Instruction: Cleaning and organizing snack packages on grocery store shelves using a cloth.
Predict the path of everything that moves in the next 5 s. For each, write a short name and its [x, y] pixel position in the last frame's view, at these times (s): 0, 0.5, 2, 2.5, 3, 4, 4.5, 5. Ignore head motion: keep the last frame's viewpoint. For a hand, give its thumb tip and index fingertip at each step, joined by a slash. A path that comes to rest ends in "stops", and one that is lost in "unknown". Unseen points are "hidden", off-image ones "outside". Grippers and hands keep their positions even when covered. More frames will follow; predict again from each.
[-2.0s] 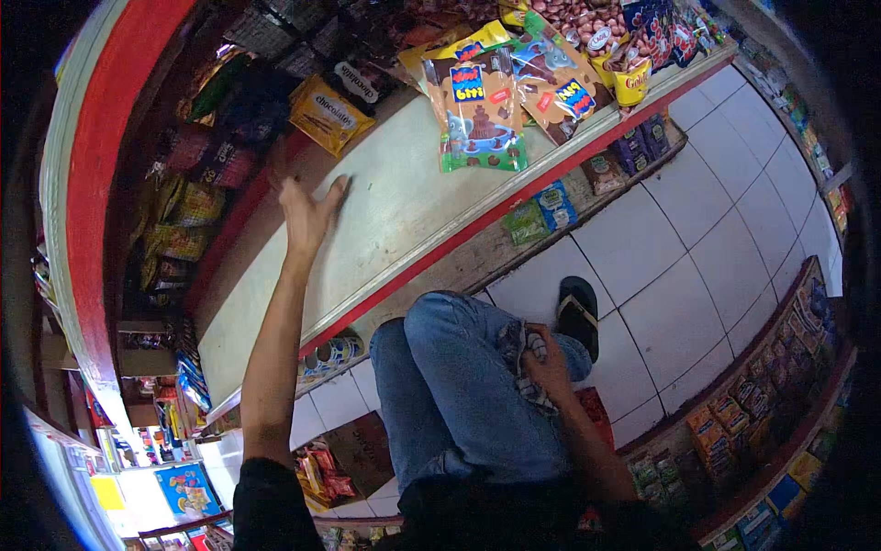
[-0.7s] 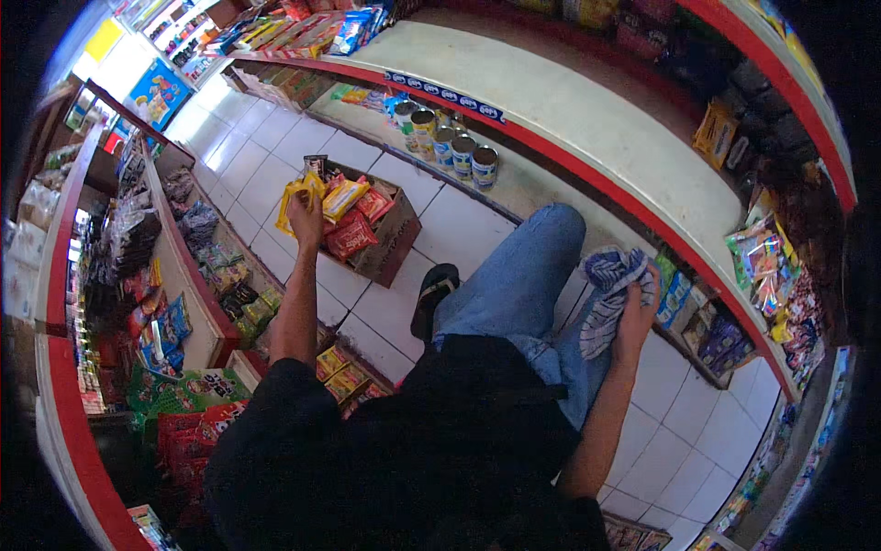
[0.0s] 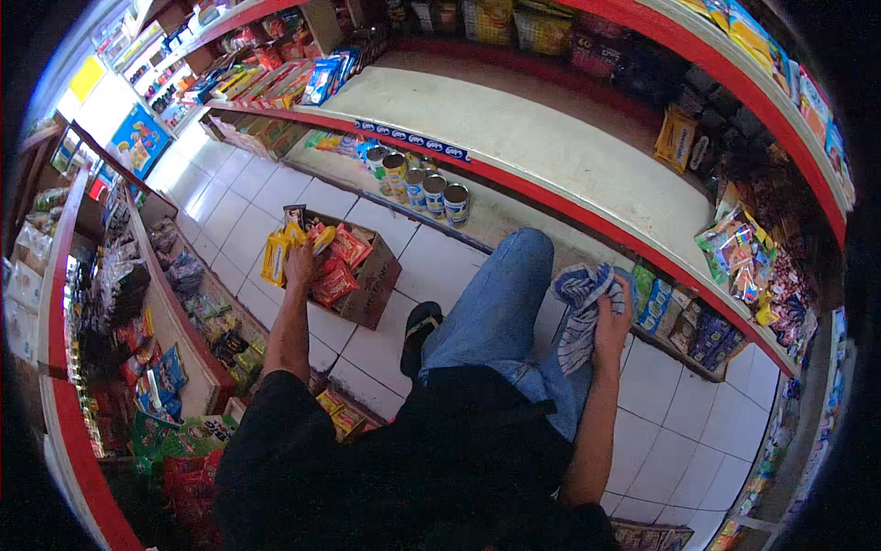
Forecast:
blue and white striped cloth: [584, 309] [600, 297] [595, 247] [567, 266] [579, 274] [576, 274] [606, 304] [607, 294]
yellow Chocolatos snack pack: [322, 240] [399, 208] [547, 287] [564, 247] [566, 247] [548, 251] [561, 259] [572, 260]
left hand: [325, 254]/[311, 235] [387, 218]/[393, 215] [548, 260]/[573, 265] [540, 249]/[573, 262] [549, 249]/[578, 259] [541, 251]/[573, 260] [548, 258]/[570, 264] [550, 258]/[577, 263]
right hand: [604, 295]/[611, 275] [626, 284]/[630, 265] [567, 259]/[580, 231] [549, 300]/[559, 275] [559, 293]/[572, 269] [547, 308]/[566, 273] [591, 309]/[616, 280] [601, 281]/[625, 254]

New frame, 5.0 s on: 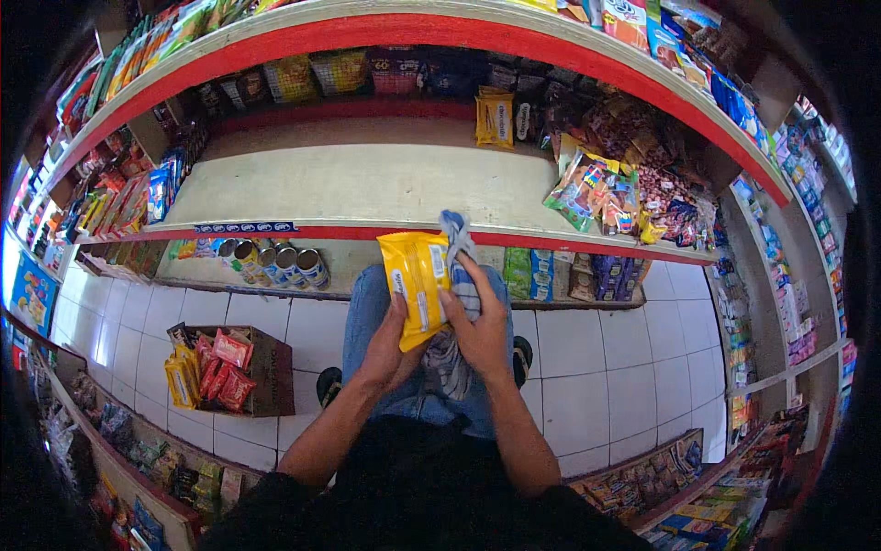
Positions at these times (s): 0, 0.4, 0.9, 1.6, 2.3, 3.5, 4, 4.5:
blue and white striped cloth: [458, 303] [478, 305] [426, 318] [431, 278] [416, 296] [470, 305] [452, 335] [446, 353]
yellow Chocolatos snack pack: [416, 285] [424, 286] [389, 274] [399, 294] [375, 284] [432, 293] [427, 239] [492, 153]
left hand: [390, 294]/[423, 284] [388, 289]/[412, 276] [393, 284]/[405, 264] [378, 278]/[420, 275] [360, 275]/[398, 267] [390, 279]/[425, 277] [401, 230]/[408, 228] [457, 144]/[453, 138]
right hand: [446, 294]/[461, 258] [469, 299]/[486, 266] [425, 324]/[427, 288] [411, 313]/[416, 278] [419, 344]/[406, 317] [460, 284]/[482, 252] [455, 318]/[469, 290] [442, 345]/[444, 317]

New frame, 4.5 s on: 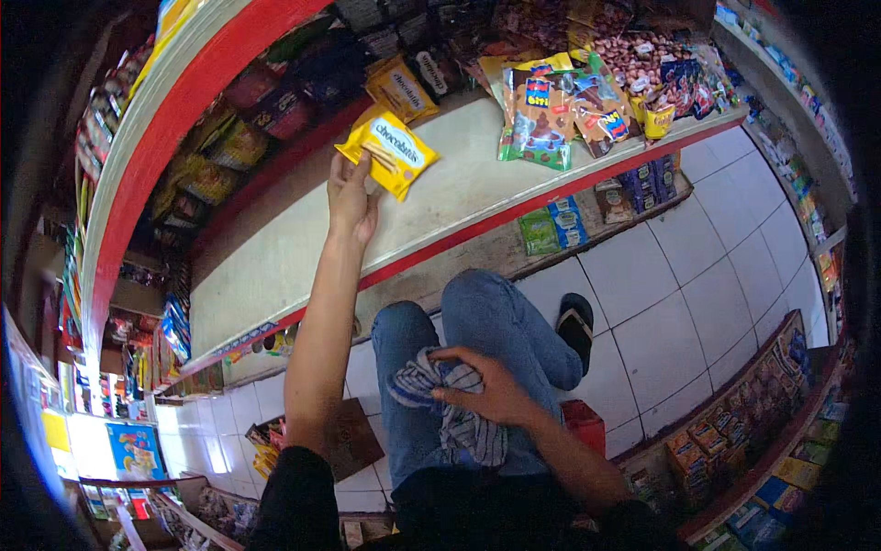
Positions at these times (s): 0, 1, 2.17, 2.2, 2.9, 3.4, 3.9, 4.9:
blue and white striped cloth: [447, 399] [435, 382] [443, 382] [441, 385] [496, 373] [499, 372] [466, 348] [376, 365]
yellow Chocolatos snack pack: [388, 149] [395, 103] [405, 102] stops
yellow Chocolatos snack pack: hidden hidden hidden hidden [273, 466] [280, 463] [283, 406] [377, 334]
left hand: [362, 154]/[359, 146] [381, 108]/[370, 99] [258, 220]/[277, 199] [244, 239]/[262, 216] [269, 453]/[245, 461] [291, 465]/[263, 469] [273, 414]/[268, 395] [380, 342]/[367, 314]
right hand: [437, 396]/[434, 358] [428, 384]/[420, 351] [439, 376]/[439, 343] [439, 376]/[439, 343] [490, 329]/[499, 305] [490, 328]/[503, 304] [472, 303]/[469, 287] [395, 406]/[376, 375]

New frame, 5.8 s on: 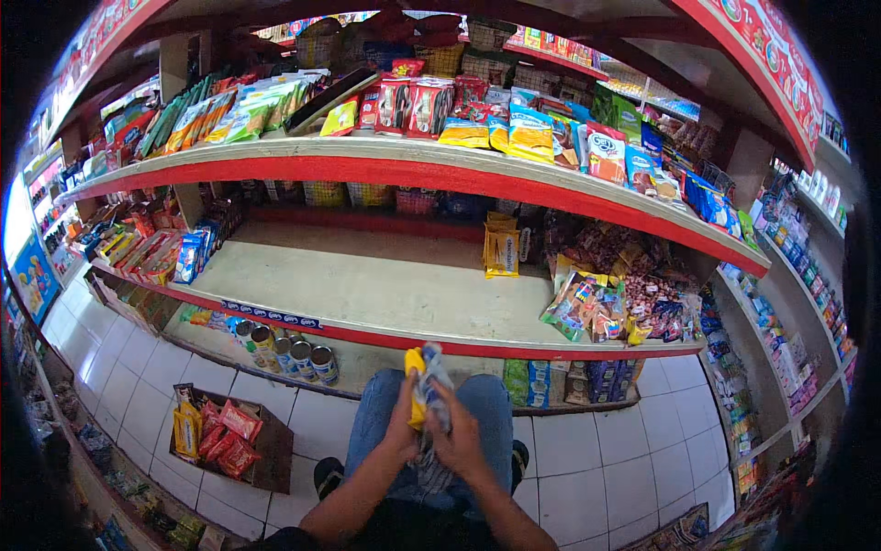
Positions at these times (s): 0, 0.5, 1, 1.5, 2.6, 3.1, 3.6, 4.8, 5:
blue and white striped cloth: [434, 406] [441, 423] [439, 392] [446, 393] [442, 413] [460, 429] [444, 394] [416, 412] [428, 391]
yellow Chocolatos snack pack: [414, 386] [404, 395] [418, 407] [425, 413] [418, 389] [434, 395] [419, 403] [409, 375] [416, 379]
left hand: [410, 374]/[437, 374] [384, 379]/[417, 375] [417, 399]/[437, 401] [421, 396]/[441, 400] [400, 381]/[427, 377] [411, 383]/[415, 366] [393, 381]/[441, 380] [376, 364]/[411, 365] [398, 381]/[423, 382]
right hand: [429, 412]/[437, 384] [445, 425]/[448, 398] [434, 413]/[446, 384] [433, 413]/[442, 389] [440, 404]/[447, 375] [453, 398]/[469, 373] [426, 413]/[437, 379] [402, 450]/[401, 415] [408, 420]/[419, 381]

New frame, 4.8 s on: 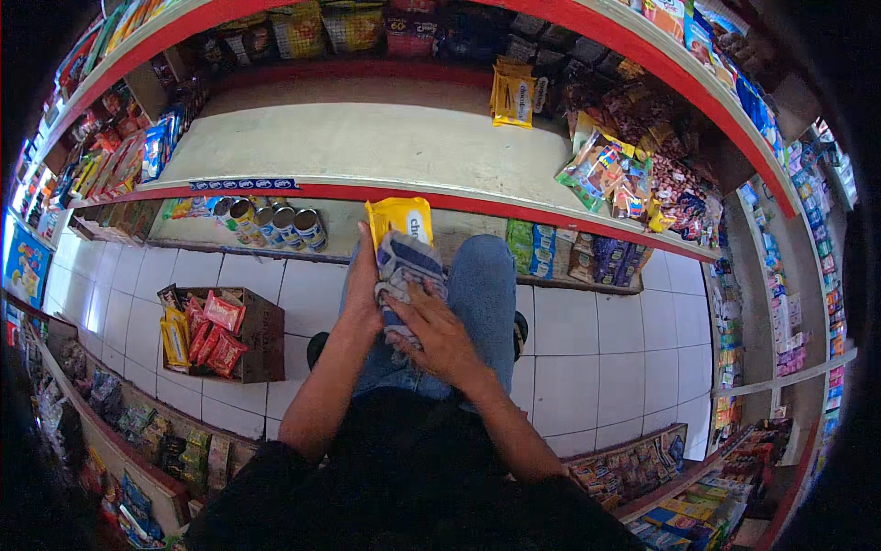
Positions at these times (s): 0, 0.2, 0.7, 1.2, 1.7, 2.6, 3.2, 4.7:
blue and white striped cloth: [409, 282] [423, 257] [458, 297] [485, 296] [478, 301] [473, 294] [473, 293] [483, 298]
yellow Chocolatos snack pack: [401, 237] [409, 241] [431, 252] [448, 222] [479, 135] [492, 110] [493, 104] [516, 113]
left hand: [361, 225]/[403, 224] [387, 245]/[417, 245] [426, 256]/[429, 242] [423, 207]/[429, 217] [470, 126]/[464, 135] [487, 96]/[478, 82] [494, 137]/[468, 105] [178, 232]/[169, 227]
right hand: [392, 331]/[391, 287] [399, 294]/[412, 244] [452, 256]/[478, 223] [491, 262]/[509, 239] [499, 278]/[507, 267] [480, 271]/[487, 257] [480, 271]/[487, 257] [508, 267]/[515, 256]

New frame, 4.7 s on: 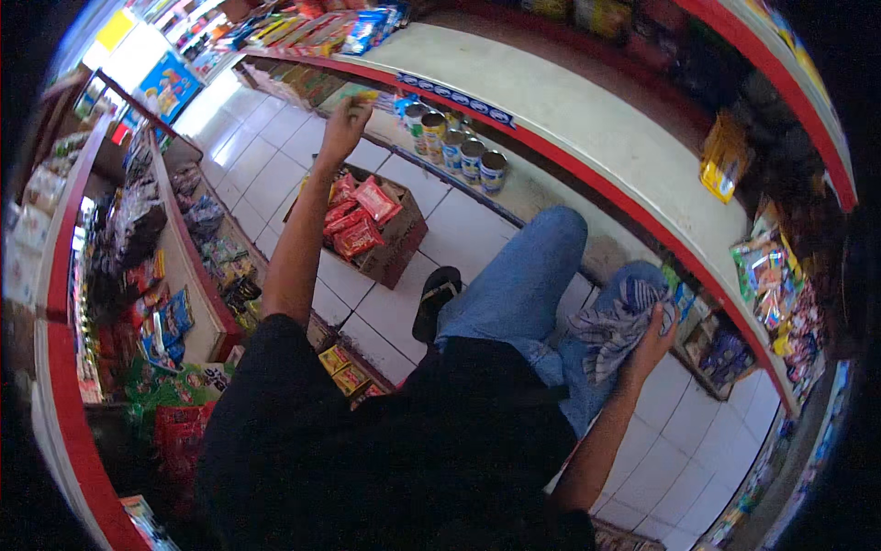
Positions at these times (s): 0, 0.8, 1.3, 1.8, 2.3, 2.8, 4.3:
blue and white striped cloth: [622, 320] [626, 321] [659, 295] [617, 289] [617, 273] [613, 277] [604, 256]
yellow Chocolatos snack pack: hidden [317, 195] [500, 196] [599, 267] [605, 254] [610, 240] [567, 295]
left hand: [371, 107]/[362, 99] [330, 201]/[295, 189] [477, 171]/[506, 177] [596, 246]/[618, 275] [597, 240]/[610, 267] [595, 234]/[620, 262] [576, 228]/[600, 241]
right hand: [660, 305]/[667, 299] [670, 300]/[675, 299] [710, 294]/[716, 273] [617, 272]/[644, 239] [601, 274]/[622, 247] [593, 283]/[609, 257] [581, 269]/[609, 233]

